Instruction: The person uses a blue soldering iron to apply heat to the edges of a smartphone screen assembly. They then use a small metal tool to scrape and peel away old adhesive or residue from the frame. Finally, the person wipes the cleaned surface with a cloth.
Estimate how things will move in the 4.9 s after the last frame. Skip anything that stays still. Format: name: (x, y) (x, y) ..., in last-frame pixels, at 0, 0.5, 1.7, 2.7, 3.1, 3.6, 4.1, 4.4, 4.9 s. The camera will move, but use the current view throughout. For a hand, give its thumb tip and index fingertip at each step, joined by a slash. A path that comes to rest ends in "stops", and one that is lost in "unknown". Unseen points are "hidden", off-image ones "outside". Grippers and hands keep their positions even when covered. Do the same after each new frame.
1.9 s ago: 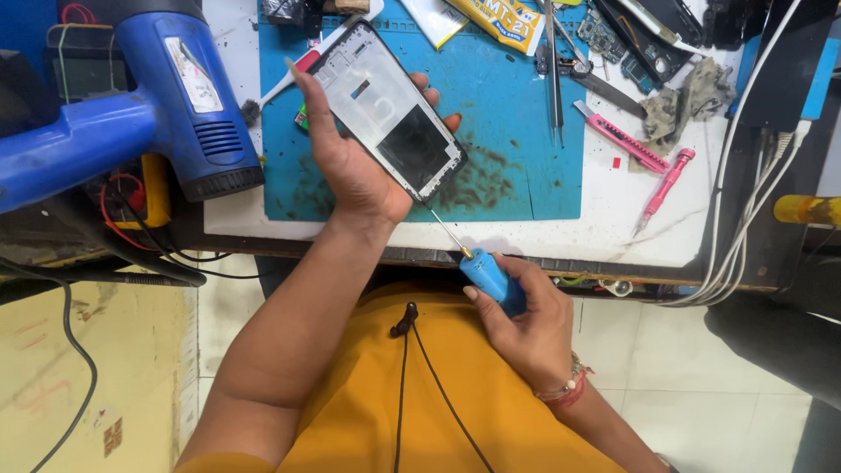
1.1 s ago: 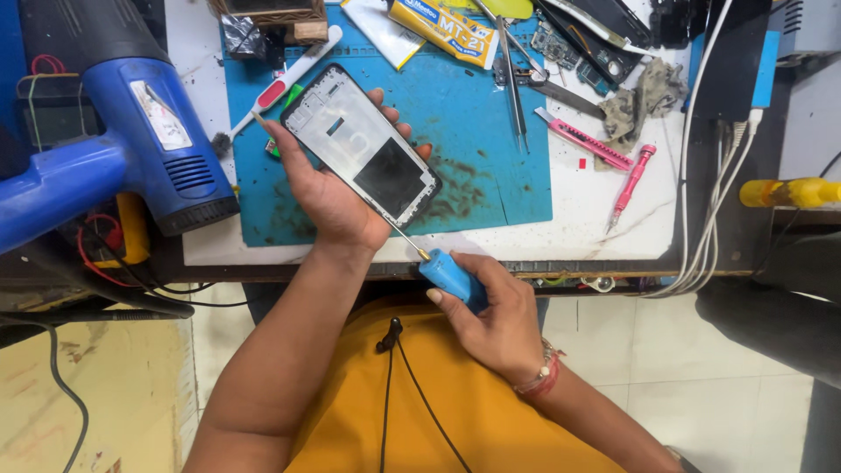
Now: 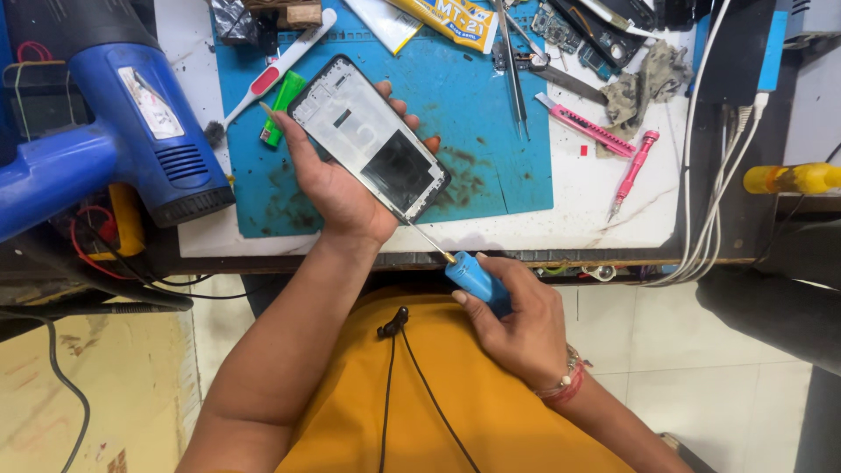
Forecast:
smartphone frame: (368, 139) (370, 140) (372, 135) (391, 145) (397, 146) (399, 148) (400, 143) (398, 132) (400, 138)
blue handheld tool with metal rod tip: (476, 280) (467, 277) (415, 220) (475, 286) (466, 293) (461, 292) (456, 295) (456, 298) (546, 198)
left hand: (269, 120)/(381, 85) (272, 122)/(379, 86) (284, 137)/(377, 89) (430, 196)/(371, 154) (435, 198)/(378, 156) (434, 197)/(382, 159) (437, 188)/(386, 157) (432, 175)/(386, 156) (438, 179)/(463, 103)
right hand: (459, 294)/(482, 262) (450, 290)/(471, 258) (397, 237)/(421, 192) (460, 303)/(478, 267) (453, 314)/(465, 276) (447, 314)/(460, 276) (447, 319)/(455, 280) (446, 322)/(453, 283) (525, 202)/(562, 175)

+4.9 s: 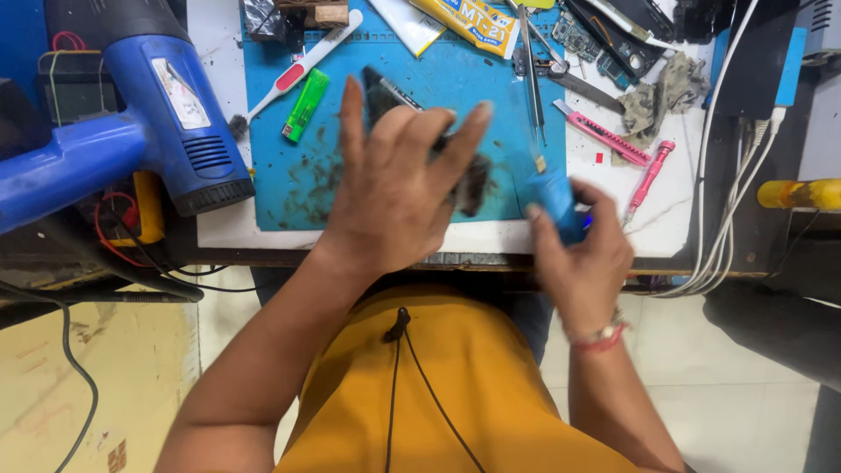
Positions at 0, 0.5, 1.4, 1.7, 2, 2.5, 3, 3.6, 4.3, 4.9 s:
smartphone frame: (418, 142) (418, 185) (415, 184) (415, 185) (415, 185) (414, 186) (433, 173) (406, 187) (419, 196) (424, 205)
blue handheld tool with metal rod tip: (557, 206) (588, 173) (593, 171) (593, 170) (591, 169) (590, 170) (593, 173) (617, 182) (492, 234) (479, 256)
left hand: (453, 183)/(482, 109) (469, 234)/(476, 113) (454, 226)/(459, 130) (455, 228)/(452, 130) (458, 226)/(456, 136) (457, 228)/(457, 138) (469, 231)/(441, 121) (316, 133)/(423, 106) (340, 146)/(429, 112) (352, 187)/(387, 170)
right hand: (536, 209)/(573, 184) (571, 177)/(606, 149) (558, 181)/(596, 160) (559, 181)/(595, 162) (555, 183)/(592, 156) (553, 185)/(591, 157) (560, 182)/(603, 156) (608, 186)/(624, 163) (473, 250)/(496, 215) (470, 248)/(458, 235)

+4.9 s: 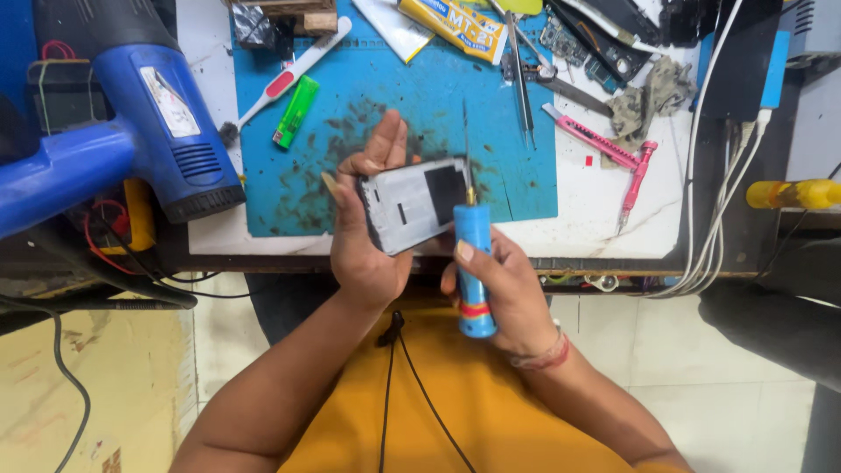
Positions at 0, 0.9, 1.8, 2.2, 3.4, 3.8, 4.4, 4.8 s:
smartphone frame: (415, 205) (412, 129) (376, 121) (368, 118) (360, 114) (360, 111) (367, 112) (399, 129)
blue handheld tool with metal rod tip: (473, 256) (496, 263) (465, 298) (463, 299) (460, 300) (456, 297) (443, 289) (449, 272)
left hand: (341, 187)/(378, 171) (342, 120)/(438, 108) (256, 176)/(395, 100) (258, 184)/(386, 97) (263, 197)/(379, 93) (269, 196)/(377, 92) (326, 139)/(381, 90) (368, 151)/(423, 109)
right hand: (463, 248)/(451, 235) (478, 276)/(501, 232) (447, 312)/(468, 277) (445, 316)/(465, 279) (443, 317)/(460, 280) (442, 314)/(458, 277) (430, 305)/(441, 271) (436, 287)/(446, 252)

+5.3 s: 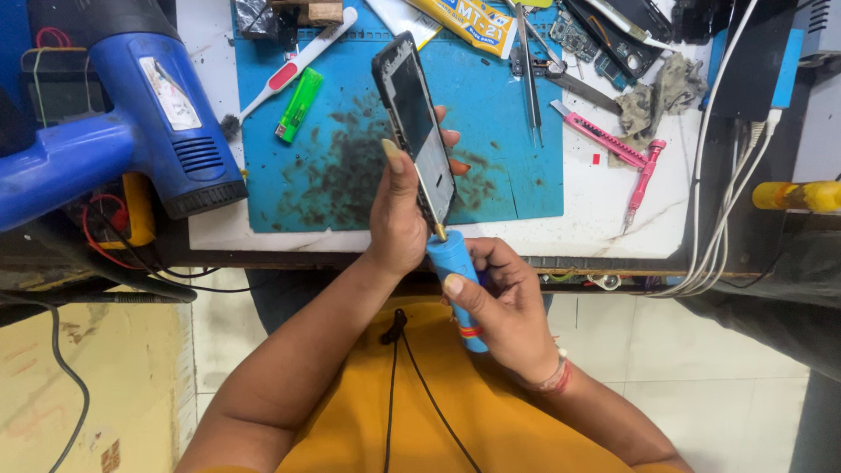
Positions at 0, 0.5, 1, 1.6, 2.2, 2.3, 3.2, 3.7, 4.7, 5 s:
smartphone frame: (414, 129) (431, 134) (438, 144) (395, 117) (381, 118) (380, 118) (378, 108) (378, 107) (396, 116) (402, 119)
blue handheld tool with metal rod tip: (456, 276) (462, 279) (465, 285) (464, 300) (490, 278) (490, 279) (460, 291) (453, 287) (448, 282) (447, 282)
left hand: (389, 157)/(434, 112) (416, 171)/(447, 123) (420, 178)/(460, 127) (351, 128)/(413, 90) (329, 125)/(398, 86) (326, 126)/(396, 81) (333, 129)/(394, 82) (335, 130)/(397, 80) (364, 143)/(415, 93) (374, 147)/(422, 97)
right hand: (451, 284)/(450, 255) (470, 275)/(453, 255) (479, 277)/(454, 257) (457, 318)/(461, 286) (476, 289)/(499, 263) (475, 289)/(498, 263) (447, 308)/(457, 274) (446, 304)/(448, 272) (441, 291)/(444, 266) (442, 288)/(443, 260)

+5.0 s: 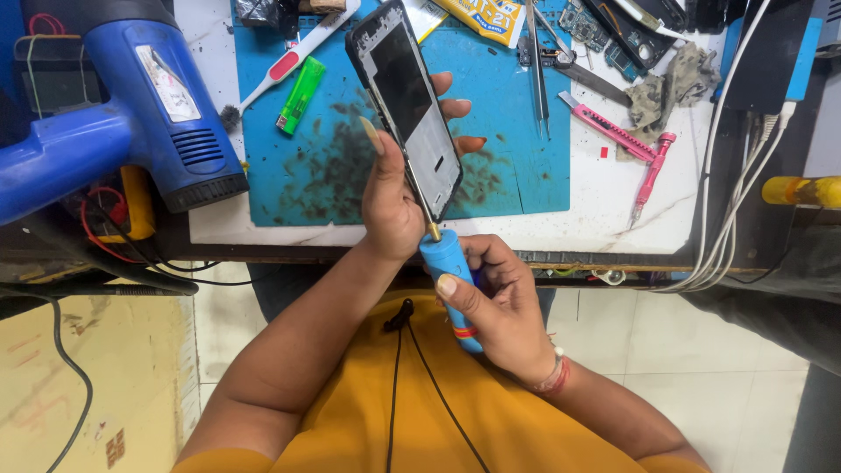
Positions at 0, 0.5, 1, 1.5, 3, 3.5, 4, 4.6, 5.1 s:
smartphone frame: (405, 109) (415, 113) (426, 117) (418, 131) (431, 131) (443, 146) (453, 163) stops
blue handheld tool with metal rod tip: (449, 276) (448, 273) (451, 275) (459, 309) (504, 290) (507, 288) (526, 274) (522, 276) (517, 274)
left hand: (376, 138)/(425, 87) (388, 146)/(435, 93) (405, 160)/(441, 101) (456, 199)/(407, 83) (467, 186)/(398, 113) (472, 202)/(419, 115) (475, 219)/(431, 124) stops
right hand: (445, 282)/(445, 254) (448, 277)/(444, 251) (454, 280)/(447, 251) (461, 326)/(452, 281) (489, 304)/(511, 268) (495, 303)/(513, 263) (519, 288)/(536, 250) (514, 288)/(532, 250) (508, 286)/(528, 250)

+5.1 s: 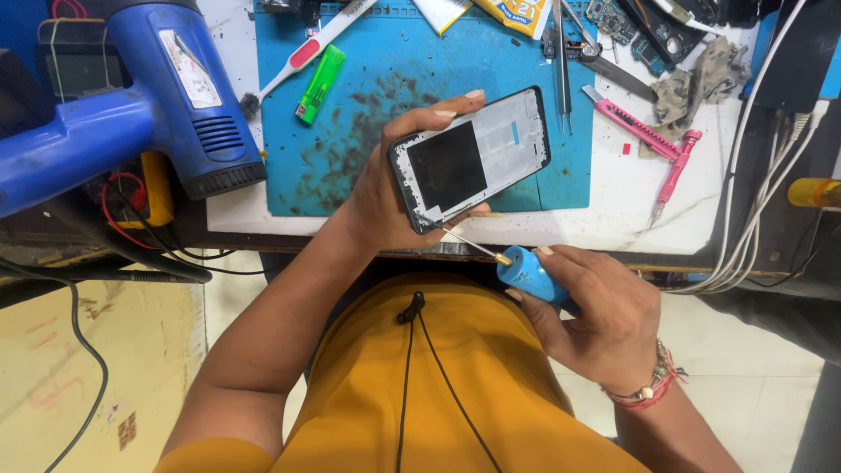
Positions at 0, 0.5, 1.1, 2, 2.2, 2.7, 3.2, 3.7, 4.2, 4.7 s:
smartphone frame: (470, 159) (471, 158) (467, 152) (455, 130) stops
blue handheld tool with metal rod tip: (532, 276) (531, 277) (527, 284) (494, 301) (490, 302) (534, 281) (527, 292) (524, 297) (519, 302) (530, 289)
left hand: (493, 215)/(452, 120) (494, 213)/(451, 122) (491, 209)/(445, 118) (490, 183)/(428, 110) (488, 181)/(425, 111) (485, 181)/(428, 114) stops
right hand: (522, 287)/(544, 252) (520, 290)/(543, 254) (512, 298)/(537, 259) (478, 324)/(491, 283) (476, 325)/(485, 285) (516, 293)/(546, 261) (508, 304)/(536, 270) (505, 307)/(530, 274) (499, 313)/(526, 278) (511, 300)/(540, 266)

